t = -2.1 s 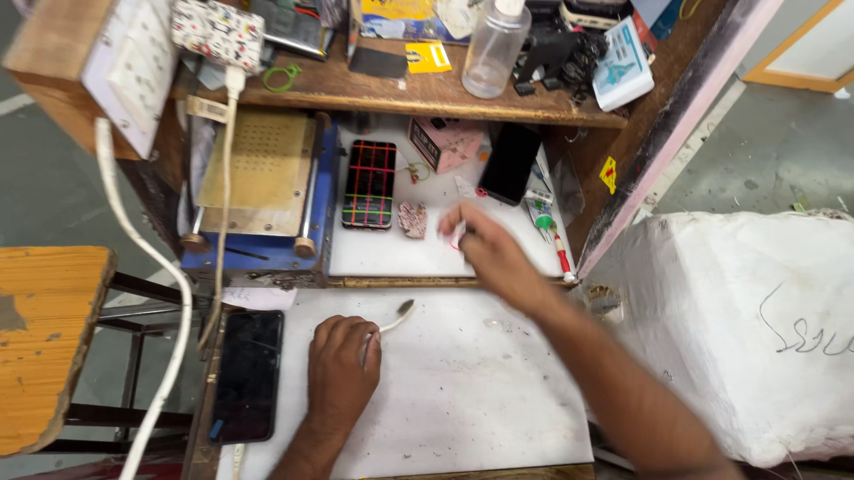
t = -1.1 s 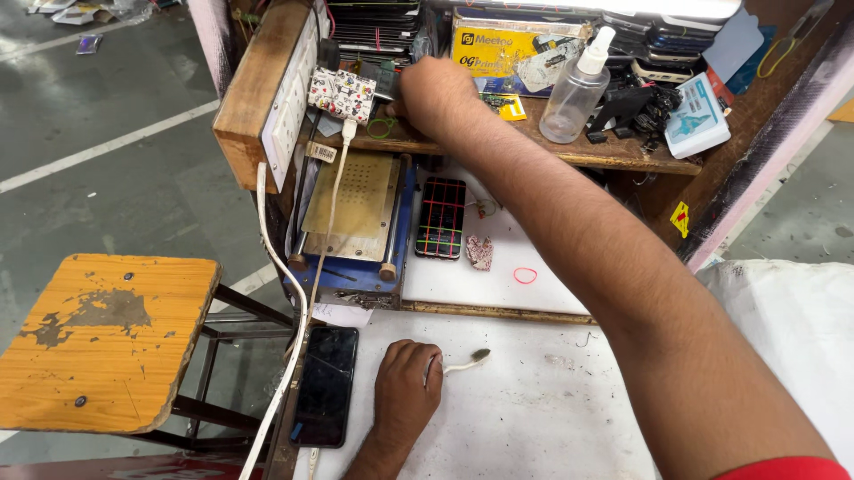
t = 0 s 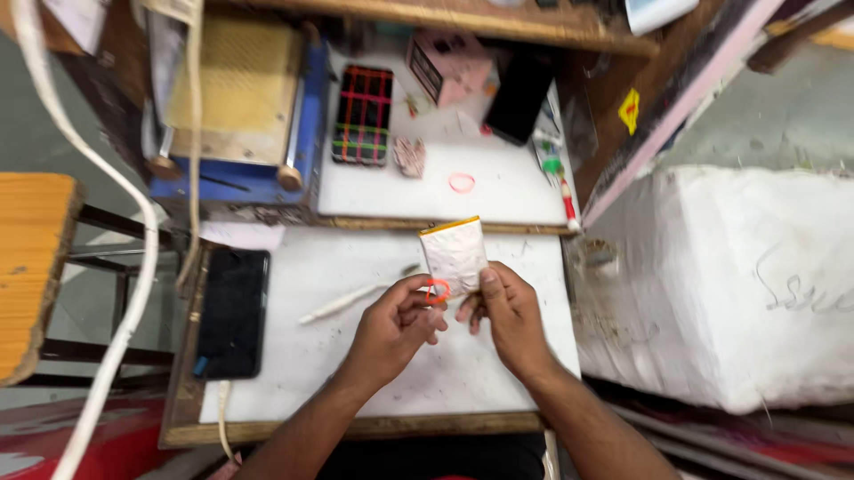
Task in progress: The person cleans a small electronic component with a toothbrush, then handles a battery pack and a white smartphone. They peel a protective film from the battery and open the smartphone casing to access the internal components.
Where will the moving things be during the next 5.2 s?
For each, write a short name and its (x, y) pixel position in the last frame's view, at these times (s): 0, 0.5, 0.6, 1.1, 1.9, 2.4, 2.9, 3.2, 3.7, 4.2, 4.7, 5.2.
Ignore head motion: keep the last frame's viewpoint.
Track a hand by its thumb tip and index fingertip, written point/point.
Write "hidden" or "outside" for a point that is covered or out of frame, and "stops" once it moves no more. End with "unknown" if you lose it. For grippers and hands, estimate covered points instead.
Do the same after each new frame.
silver phone battery with yellow edges: (454, 256) (445, 279) (459, 281) (436, 319) (440, 333) (389, 348) (429, 337) (435, 339) (423, 324) (434, 327) stops
thin yellow tape strip: hidden hidden hidden (439, 291) (441, 304) (394, 316) (410, 313) (419, 312) (434, 309) (441, 312) (447, 303) (451, 308)
left hand: (431, 308)/(433, 287) (349, 54)/(320, 9) (417, 195)/(416, 152) (424, 312)/(426, 305) (422, 326)/(425, 324) (412, 318)/(429, 321) (394, 301)/(447, 303) (422, 325)/(456, 315) (451, 350)/(433, 302) (459, 350)/(428, 298) (456, 347)/(424, 288) (454, 344)/(425, 284)
right hand: (488, 271)/(462, 281) (476, 285)/(446, 292) (480, 284)/(447, 293) (466, 310)/(458, 287) (484, 328)/(481, 325) (452, 346)/(449, 324) (467, 323)/(462, 319) (468, 321)/(463, 317) (459, 331)/(455, 321) (471, 325)/(463, 320) (478, 314)/(470, 311) (482, 312)/(471, 310)

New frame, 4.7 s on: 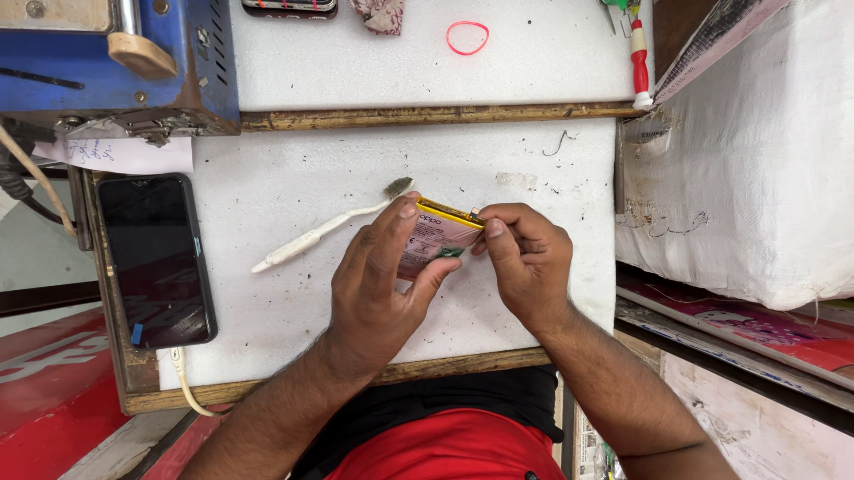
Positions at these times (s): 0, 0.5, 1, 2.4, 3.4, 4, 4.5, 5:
silver phone battery with yellow edges: (436, 239) (436, 245) (438, 255) (433, 257) (428, 250) (438, 230) (451, 241) (439, 238)
left hand: (461, 271)/(412, 211) (459, 268)/(416, 196) (454, 268)/(429, 211) (440, 266)/(435, 221) (434, 260)/(429, 214) (432, 240)/(432, 208) (437, 243)/(445, 218) (431, 246)/(433, 215)
right hand: (491, 225)/(481, 219) (496, 223)/(482, 219) (495, 222)/(479, 220) (447, 227)/(452, 218) (442, 222)/(445, 214) (447, 224)/(452, 216) (464, 232)/(464, 228) (456, 230)/(458, 215)

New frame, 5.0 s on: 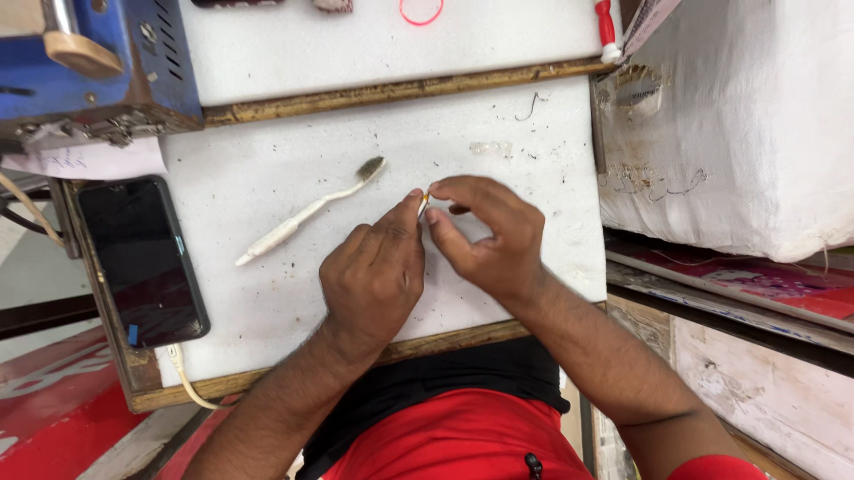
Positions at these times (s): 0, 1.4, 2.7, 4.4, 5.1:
silver phone battery with yellow edges: (423, 216) (417, 221) (354, 212) (387, 205) (393, 202)
thin yellow tape strip: hidden (423, 202) (518, 115) outside hidden
left hand: (417, 224)/(414, 193) (416, 225)/(411, 194) (357, 210)/(333, 170) (391, 202)/(372, 162) (397, 201)/(377, 160)
right hand: (440, 206)/(440, 190) (429, 207)/(434, 202) (547, 122)/(541, 118) outside unknown

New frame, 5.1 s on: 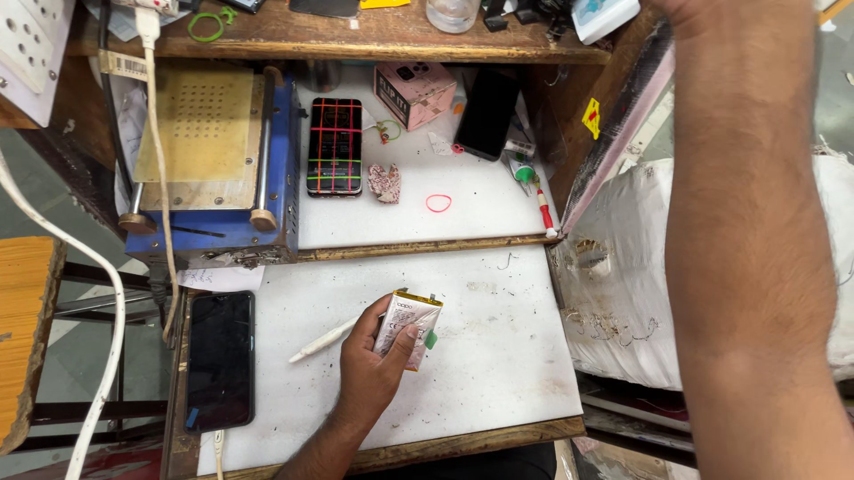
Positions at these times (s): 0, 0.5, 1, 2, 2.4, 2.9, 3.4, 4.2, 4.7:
silver phone battery with yellow edges: (407, 331) (413, 331) (413, 342) (420, 347) (415, 356) (410, 356) (408, 358) (413, 356) (398, 347)
left hand: (411, 330)/(398, 299) (414, 330)/(400, 297) (416, 343)/(401, 308) (427, 353)/(419, 325) (425, 359)/(420, 328) (420, 360)/(415, 328) (417, 359)/(410, 328) (390, 344)/(425, 335) (360, 327)/(420, 330)
right hand: outside (492, 234)/(481, 226) (450, 324)/(438, 300) (436, 333)/(443, 317) (429, 331)/(426, 321) (429, 333)/(426, 320) (444, 326)/(428, 312) (443, 321)/(437, 308) (447, 317)/(437, 303)

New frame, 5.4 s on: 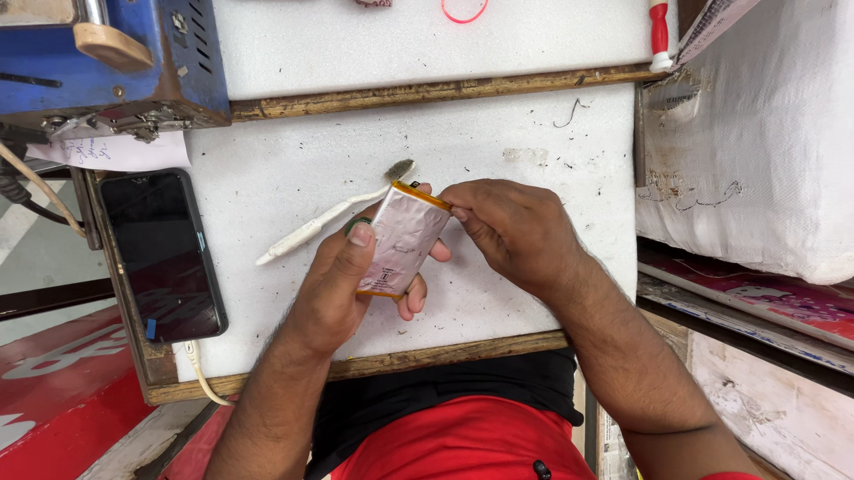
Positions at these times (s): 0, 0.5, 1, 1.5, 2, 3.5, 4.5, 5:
silver phone battery with yellow edges: (402, 241) (410, 235) (440, 216) (444, 225) (444, 228) (468, 222) (482, 217) (490, 262)
left hand: (355, 226)/(427, 218) (366, 230)/(420, 203) (434, 210)/(439, 193) (433, 220)/(434, 209) (438, 221)/(432, 212) (427, 215)/(441, 208) (438, 222)/(435, 201) (481, 253)/(477, 208)
right hand: (451, 209)/(448, 196) (455, 221)/(433, 209) (442, 219)/(437, 199) (438, 227)/(437, 210) (438, 228)/(433, 209) (495, 193)/(471, 184) (496, 168)/(477, 171) (455, 225)/(439, 251)

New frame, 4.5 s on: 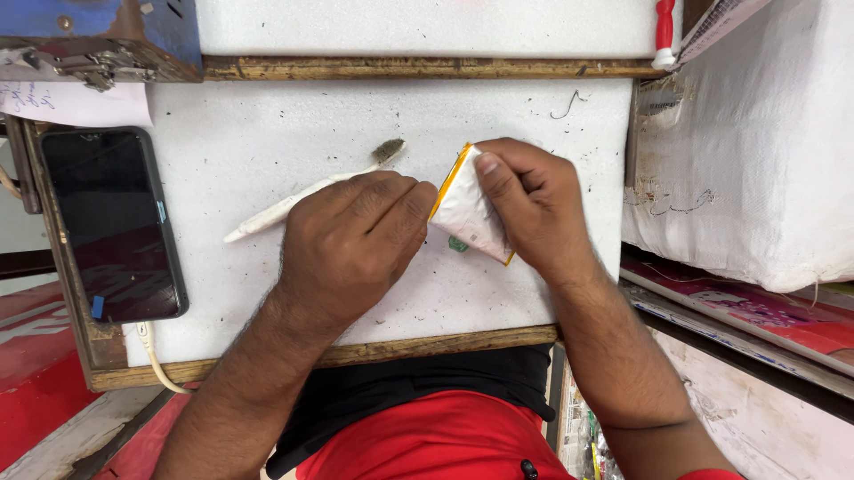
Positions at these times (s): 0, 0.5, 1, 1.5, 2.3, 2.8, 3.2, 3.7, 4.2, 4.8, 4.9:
silver phone battery with yellow edges: (471, 207) (477, 254) (413, 253) (410, 271) (393, 259) (396, 243) (411, 217) (418, 220) (409, 207) (419, 216) (418, 213)
left hand: (426, 208)/(425, 186) (470, 244)/(469, 196) (429, 227)/(435, 204) (430, 236)/(431, 224) (414, 225)/(415, 206) (407, 216)/(402, 184) (423, 215)/(420, 183) (441, 217)/(424, 188) (433, 202)/(408, 159) (436, 212)/(422, 182) (440, 213)/(424, 183)
right hand: (488, 157)/(467, 159) (443, 213)/(423, 239) (464, 205)/(463, 190) (454, 211)/(455, 212) (433, 225)/(444, 212) (429, 210)/(436, 199) (431, 202)/(443, 194) (451, 204)/(462, 202) (441, 197)/(450, 175) (430, 221)/(454, 207) (433, 219)/(459, 208)

